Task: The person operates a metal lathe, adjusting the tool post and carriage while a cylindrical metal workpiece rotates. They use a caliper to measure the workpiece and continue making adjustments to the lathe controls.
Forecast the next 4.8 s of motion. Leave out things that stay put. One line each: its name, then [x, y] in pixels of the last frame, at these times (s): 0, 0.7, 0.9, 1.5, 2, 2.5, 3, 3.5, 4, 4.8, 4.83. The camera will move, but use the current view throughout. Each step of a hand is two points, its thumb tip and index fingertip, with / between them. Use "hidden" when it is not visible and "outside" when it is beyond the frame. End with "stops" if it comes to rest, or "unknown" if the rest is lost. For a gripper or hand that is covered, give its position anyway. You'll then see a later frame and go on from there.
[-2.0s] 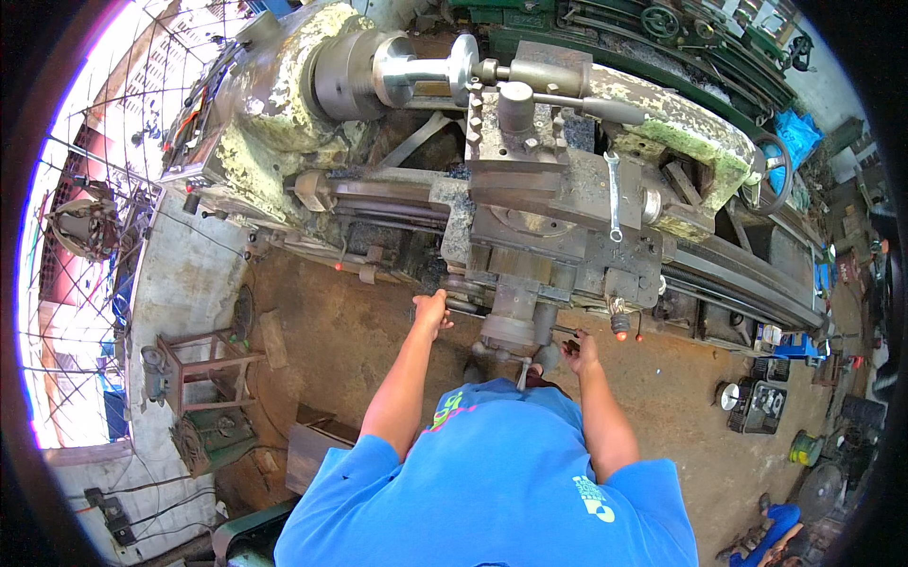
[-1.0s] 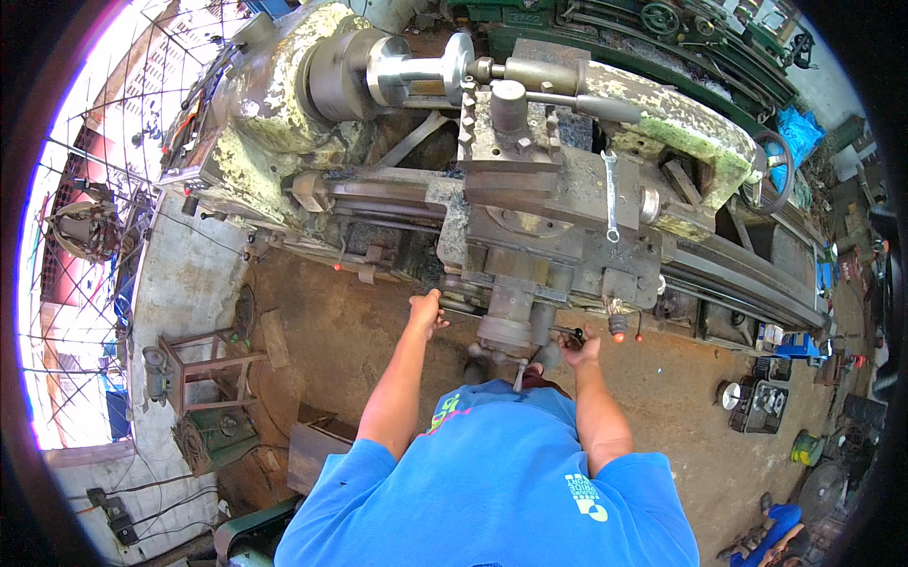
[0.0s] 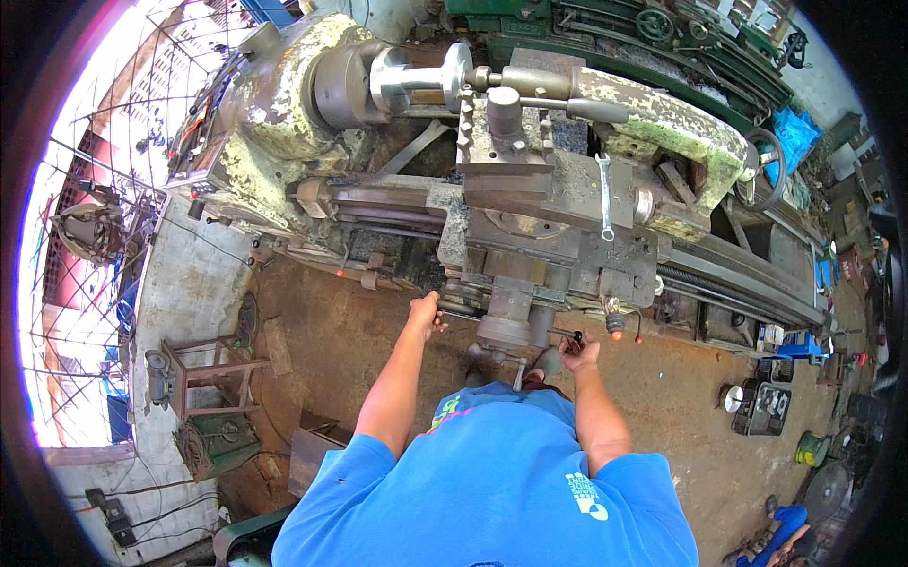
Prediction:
red-tipped spring lever: [614, 323] [614, 323] [616, 322] [621, 307] [621, 308] [621, 307] [621, 310] [613, 312] [617, 309] [625, 308] [625, 307]
right hand: [587, 330]/[574, 335] [643, 322]/[640, 324] [640, 303]/[638, 307] [624, 299]/[628, 298] [625, 299]/[628, 298] [625, 299]/[627, 300] [618, 300]/[621, 301] [605, 303]/[609, 301] [609, 301]/[614, 300] [625, 296]/[630, 295] [626, 296]/[630, 296]

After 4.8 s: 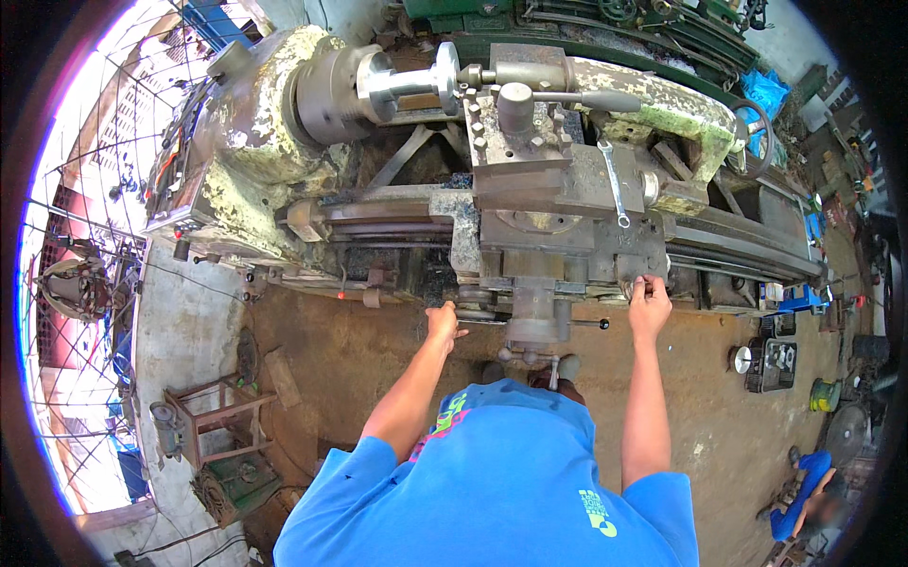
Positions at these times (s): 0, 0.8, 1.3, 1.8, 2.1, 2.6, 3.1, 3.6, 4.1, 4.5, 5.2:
left hand: [452, 302]/[445, 308] [453, 305]/[443, 310] [440, 306]/[444, 314] [483, 310]/[476, 310] [443, 303]/[444, 309] [451, 303]/[435, 313] [466, 307]/[442, 318] [453, 307]/[442, 314] [456, 314]/[423, 320] [449, 318]/[435, 321] [459, 309]/[424, 316]
right hand: [641, 279]/[645, 277] [640, 280]/[644, 279] [618, 300]/[627, 292] [523, 340]/[560, 314] [525, 340]/[557, 315] [544, 340]/[542, 321] [557, 335]/[537, 319] [601, 325]/[595, 332] [598, 328]/[591, 337] [590, 328]/[582, 337] [652, 318]/[650, 320]

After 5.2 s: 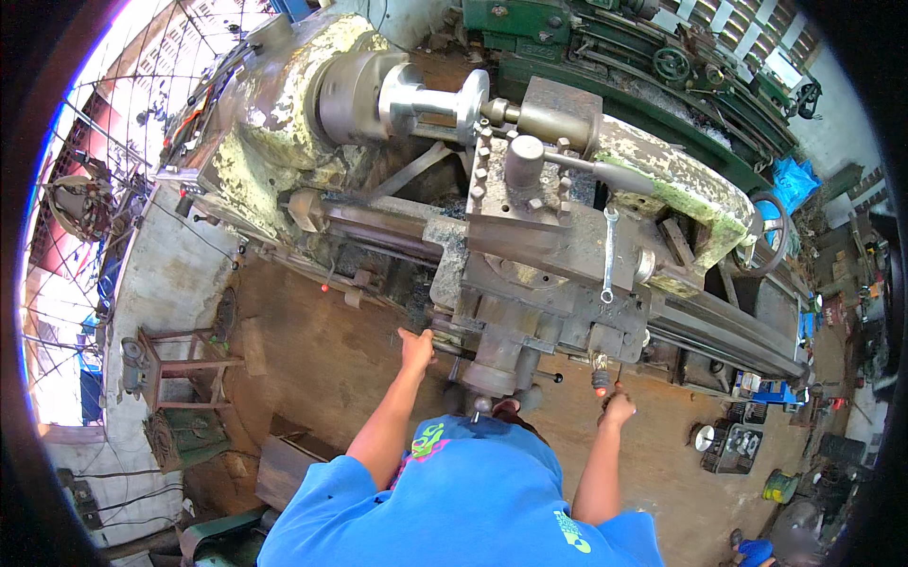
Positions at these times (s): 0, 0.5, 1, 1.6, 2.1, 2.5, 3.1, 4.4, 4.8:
red-tipped spring lever: [600, 378] [610, 365] [609, 352] [610, 351] [610, 351] [610, 351] hidden [611, 351] [611, 352]
right hand: [618, 386]/[616, 387] [610, 353]/[617, 351] [607, 341]/[612, 342] stops

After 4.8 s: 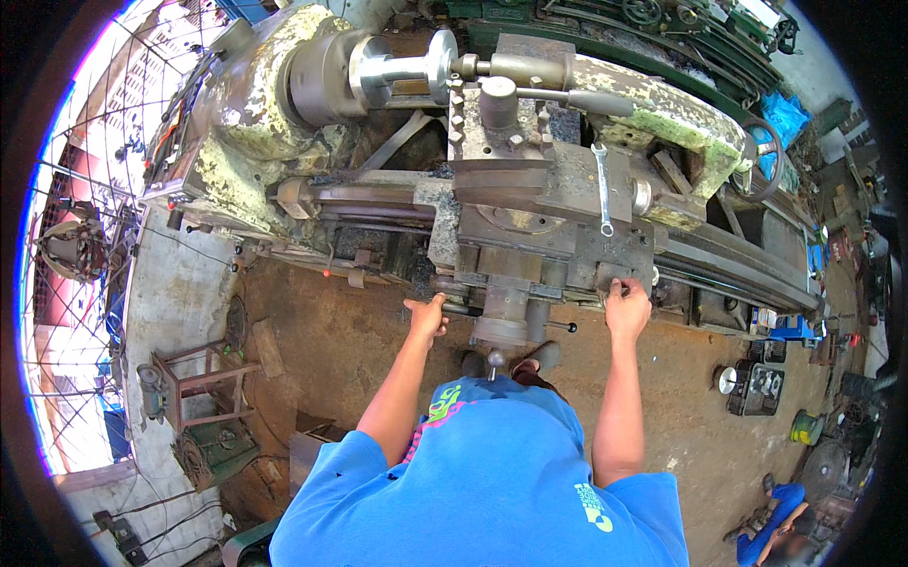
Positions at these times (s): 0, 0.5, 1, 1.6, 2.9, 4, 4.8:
red-tipped spring lever: [620, 289] [621, 290] [621, 290] [622, 290] [623, 290] [611, 319] [605, 330]
right hand: [618, 281]/[623, 282] [619, 281]/[624, 282] [619, 280]/[623, 283] [619, 280]/[623, 283] [620, 281]/[625, 283] [627, 296]/[623, 305] [574, 325]/[566, 328]

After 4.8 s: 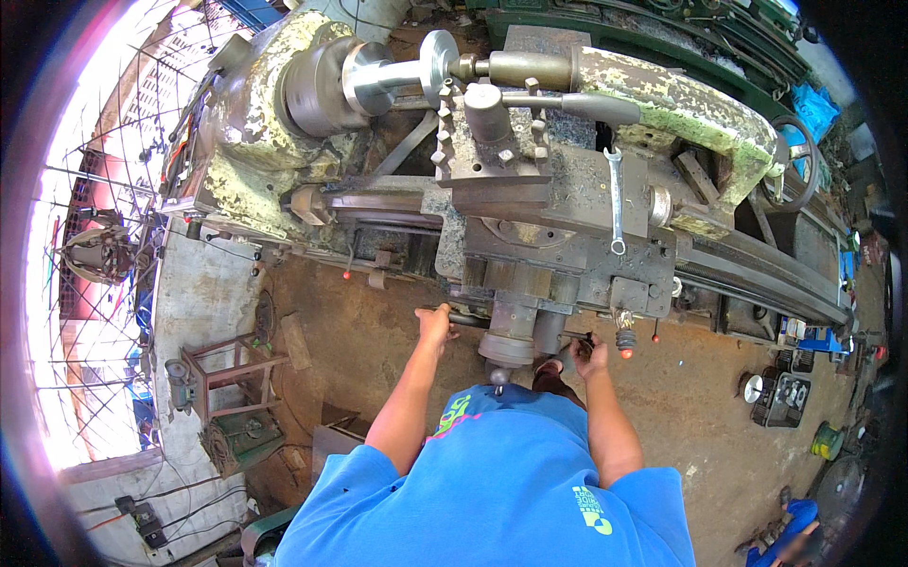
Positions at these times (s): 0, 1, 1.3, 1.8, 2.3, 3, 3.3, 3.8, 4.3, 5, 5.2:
red-tipped spring lever: [626, 339] [627, 335] [626, 337] [636, 321] stops
right hand: [593, 332]/[586, 335] [626, 338]/[622, 341] [662, 326]/[660, 328] [633, 310]/[637, 311] stops

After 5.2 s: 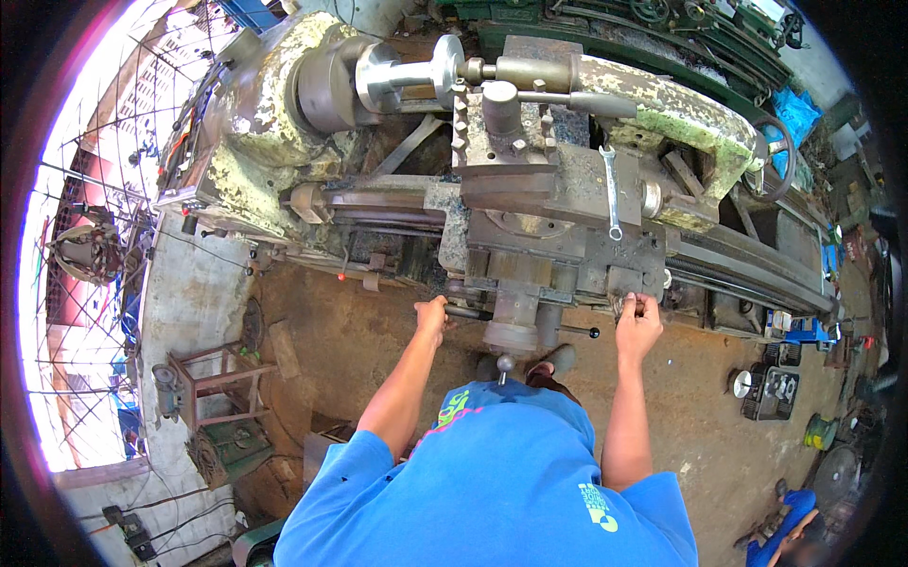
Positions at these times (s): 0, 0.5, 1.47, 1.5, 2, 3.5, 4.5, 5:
lathe carriage handwheel: [461, 312] [458, 309] [459, 330] [457, 330] hidden [454, 340] stops
red-tipped spring lever: [636, 306] [625, 323] stops
cross-slide crank with round dial: [508, 350] [508, 350] [510, 358] [510, 359] [507, 373] [506, 384] [504, 385] [501, 394]
left hand: [445, 299]/[432, 303] [431, 296]/[432, 302] [429, 311]/[431, 307] [428, 311]/[430, 308] [414, 320]/[417, 321] [429, 312]/[427, 312] [428, 322]/[425, 317] [434, 323]/[419, 319]
right hand: [633, 295]/[636, 298] [579, 333]/[586, 327] [498, 358]/[525, 335] [498, 359]/[525, 335] [503, 384]/[514, 347] [508, 388]/[512, 347] [510, 381]/[509, 346] [547, 364]/[544, 360]

